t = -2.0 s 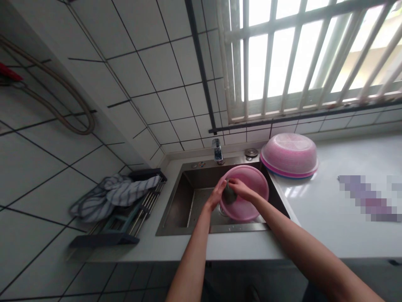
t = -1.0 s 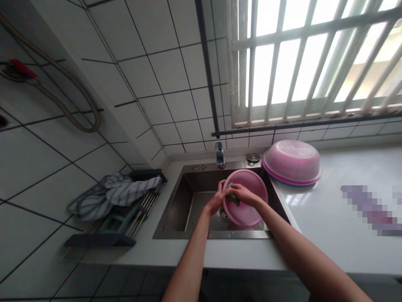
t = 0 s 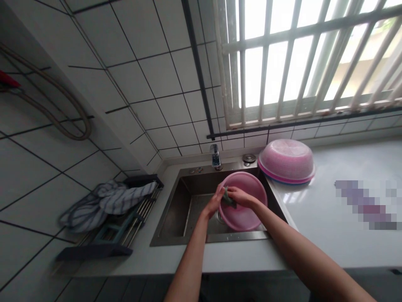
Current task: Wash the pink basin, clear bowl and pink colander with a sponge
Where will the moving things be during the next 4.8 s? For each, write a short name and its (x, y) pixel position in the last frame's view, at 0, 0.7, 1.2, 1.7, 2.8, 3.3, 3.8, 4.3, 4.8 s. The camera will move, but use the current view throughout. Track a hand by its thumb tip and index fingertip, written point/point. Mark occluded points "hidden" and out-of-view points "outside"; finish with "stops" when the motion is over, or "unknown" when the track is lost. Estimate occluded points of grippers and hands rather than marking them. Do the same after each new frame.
green sponge: (229, 198) (230, 195) (230, 192) hidden (235, 187) (234, 186) (233, 186) (234, 185) (229, 190)
right hand: (225, 194)/(225, 196) (229, 187)/(229, 188) (231, 182)/(230, 185) unknown

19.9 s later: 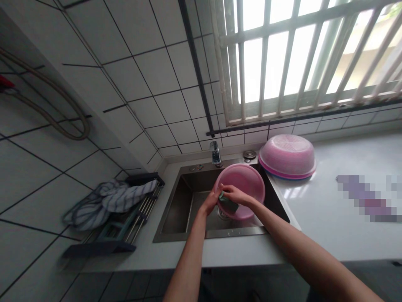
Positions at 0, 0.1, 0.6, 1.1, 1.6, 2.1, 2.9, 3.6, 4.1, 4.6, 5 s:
pink basin: (240, 191) (244, 197) (240, 194) (242, 197) (242, 196) (241, 198) (245, 195) (234, 184) (245, 193) (243, 192) (242, 194)
green sponge: (227, 202) (229, 199) (226, 199) (227, 202) (228, 198) (228, 198) (232, 187) (229, 199) (235, 183) (233, 180) (230, 185)
left hand: (222, 185)/(225, 182) (222, 184)/(227, 182) (220, 183)/(224, 181) (221, 184)/(225, 182) (221, 184)/(225, 180) (223, 185)/(226, 180) (228, 190)/(228, 181) (220, 186)/(215, 176) (225, 188)/(227, 180) stops
right hand: (219, 194)/(219, 197) (223, 186)/(222, 189) (221, 193)/(222, 195) (220, 197)/(222, 199) (221, 191)/(221, 193) (223, 188)/(223, 189) (228, 182)/(228, 182) (223, 195)/(222, 196) (230, 178)/(229, 179) (233, 173)/(232, 174) (233, 175)/(231, 179)

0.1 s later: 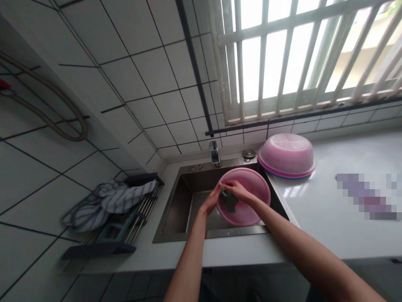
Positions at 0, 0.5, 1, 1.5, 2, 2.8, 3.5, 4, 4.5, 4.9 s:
pink basin: (243, 196) (240, 194) (241, 196) (242, 195) (241, 197) (245, 194) (234, 183) (245, 192) (242, 192) (242, 194)
green sponge: (229, 199) (226, 198) (227, 202) (227, 198) (227, 197) (231, 186) (228, 199) (234, 183) (232, 180) (229, 184)
left hand: (221, 184)/(227, 182) (220, 183)/(223, 180) (220, 184)/(225, 181) (221, 184)/(224, 180) (222, 185)/(226, 180) (228, 189)/(227, 181) (219, 186)/(214, 176) (224, 188)/(226, 180) (220, 184)/(227, 180) (222, 185)/(226, 180)
right hand: (222, 186)/(222, 188) (221, 192)/(221, 195) (220, 197)/(222, 199) (220, 190)/(221, 193) (223, 188)/(222, 189) (228, 182)/(227, 182) (223, 195)/(222, 195) (230, 178)/(229, 179) (233, 173)/(231, 174) (232, 175)/(231, 178)

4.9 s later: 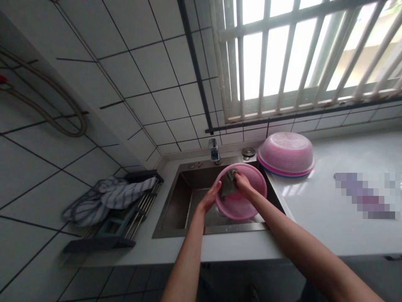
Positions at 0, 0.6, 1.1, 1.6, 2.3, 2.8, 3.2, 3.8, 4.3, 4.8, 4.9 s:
pink basin: (241, 191) (239, 189) (235, 192) (230, 185) (230, 187) (235, 192) (235, 191) (234, 191) (229, 198) (230, 199) (228, 202)
green sponge: (228, 182) (232, 179) (222, 194) (227, 197) (227, 195) (232, 178) (224, 202) (224, 205) (224, 173) (231, 174) (219, 183)
left hand: (221, 182)/(225, 178) (221, 181)/(223, 175) (221, 182)/(223, 174) (213, 177)/(215, 173) (213, 178)/(216, 174) (217, 180)/(221, 176) (216, 179)/(219, 178) (215, 179)/(222, 179) (221, 184)/(219, 177) (221, 188)/(221, 179) (223, 189)/(223, 183)
right hand: (231, 173)/(230, 176) (235, 169)/(232, 170) (221, 194)/(217, 190) (229, 198)/(224, 196) (233, 198)/(231, 198) (235, 180)/(232, 172) (220, 200)/(216, 198) (226, 205)/(221, 207) (226, 181)/(223, 167) (231, 178)/(227, 174) (224, 186)/(217, 184)

